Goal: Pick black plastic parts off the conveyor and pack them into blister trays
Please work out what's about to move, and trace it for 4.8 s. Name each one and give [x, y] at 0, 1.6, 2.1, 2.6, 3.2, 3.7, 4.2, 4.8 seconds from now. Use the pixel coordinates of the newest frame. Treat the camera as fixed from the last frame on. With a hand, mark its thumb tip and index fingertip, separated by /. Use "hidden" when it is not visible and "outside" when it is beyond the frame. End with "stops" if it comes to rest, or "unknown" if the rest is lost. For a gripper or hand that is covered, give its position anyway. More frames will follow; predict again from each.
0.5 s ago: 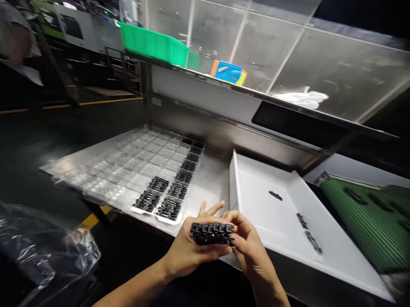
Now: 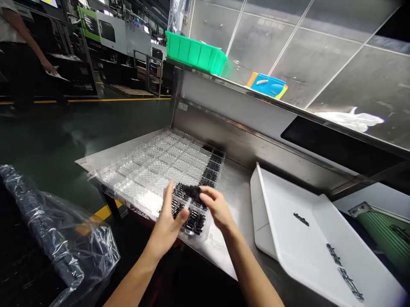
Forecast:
stack of black plastic parts: [193, 194] [189, 177] stops
stack of black plastic parts: hidden hidden hidden hidden [334, 269] outside outside [328, 260]
right hand: [197, 194]/[192, 192] [198, 200]/[204, 178] outside unknown

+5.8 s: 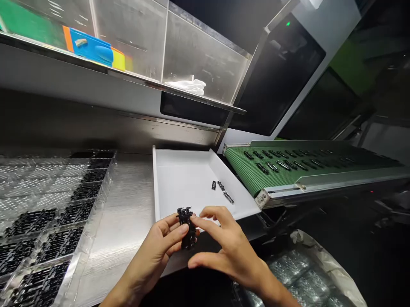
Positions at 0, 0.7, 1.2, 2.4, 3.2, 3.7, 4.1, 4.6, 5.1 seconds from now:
stack of black plastic parts: [187, 227] [198, 232] [197, 223] [207, 233] [202, 233] [199, 228] [195, 228] [184, 218] [179, 213]
left hand: [191, 224]/[195, 213] [205, 230]/[207, 225] [203, 216]/[206, 215] [211, 229]/[217, 229] [208, 229]/[212, 225] [206, 224]/[208, 221] [205, 226]/[208, 222] [189, 210]/[194, 209] [189, 212]/[188, 204]
right hand: [186, 266]/[189, 220] [198, 268]/[200, 210] [263, 164]/[257, 164] [202, 291]/[221, 202] [196, 267]/[211, 205] [201, 267]/[207, 202] [200, 253]/[203, 203] [236, 153]/[239, 151] [200, 205]/[196, 193]

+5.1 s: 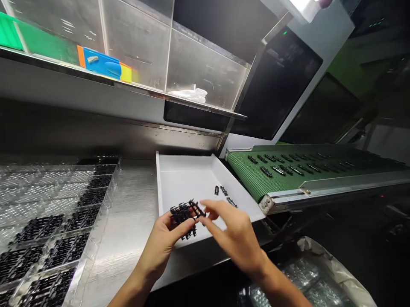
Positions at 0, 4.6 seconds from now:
stack of black plastic parts: [184, 219] [241, 275]
left hand: [194, 218]/[193, 210] [251, 279]/[242, 272]
right hand: [204, 211]/[200, 199] outside/[254, 258]

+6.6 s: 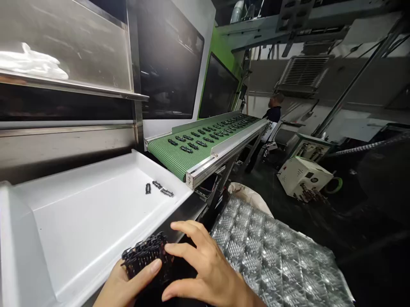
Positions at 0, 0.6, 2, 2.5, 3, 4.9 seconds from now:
stack of black plastic parts: [147, 258] [147, 273] [153, 271] [144, 281] hidden hidden
left hand: [158, 257]/[163, 242] [161, 273]/[170, 258] [165, 280]/[166, 276] [157, 289]/[167, 268] unknown
right hand: [157, 302]/[161, 252] [157, 305]/[159, 241] [155, 274]/[152, 265] [135, 288]/[132, 279] unknown

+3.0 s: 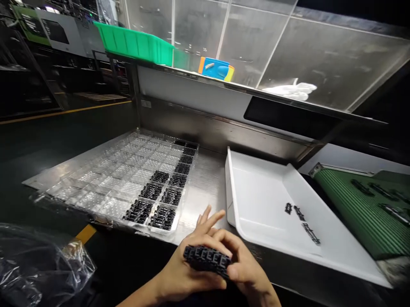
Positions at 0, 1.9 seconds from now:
right hand: [231, 280]/[216, 253] [183, 220]/[200, 184]

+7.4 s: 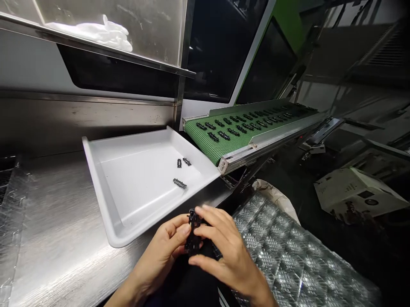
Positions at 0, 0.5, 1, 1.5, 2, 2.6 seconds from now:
stack of black plastic parts: [193, 232] [188, 233] [180, 226] [169, 222] [162, 219] [170, 228]
left hand: [193, 224]/[200, 216] [190, 223]/[201, 225] [183, 223]/[192, 218] [175, 222]/[186, 216] [163, 214]/[177, 207] [177, 226]/[188, 217]
right hand: [190, 260]/[194, 234] [184, 262]/[194, 213] [181, 248]/[179, 209] [176, 245]/[164, 209] [209, 141]/[208, 139] [180, 217]/[169, 203]

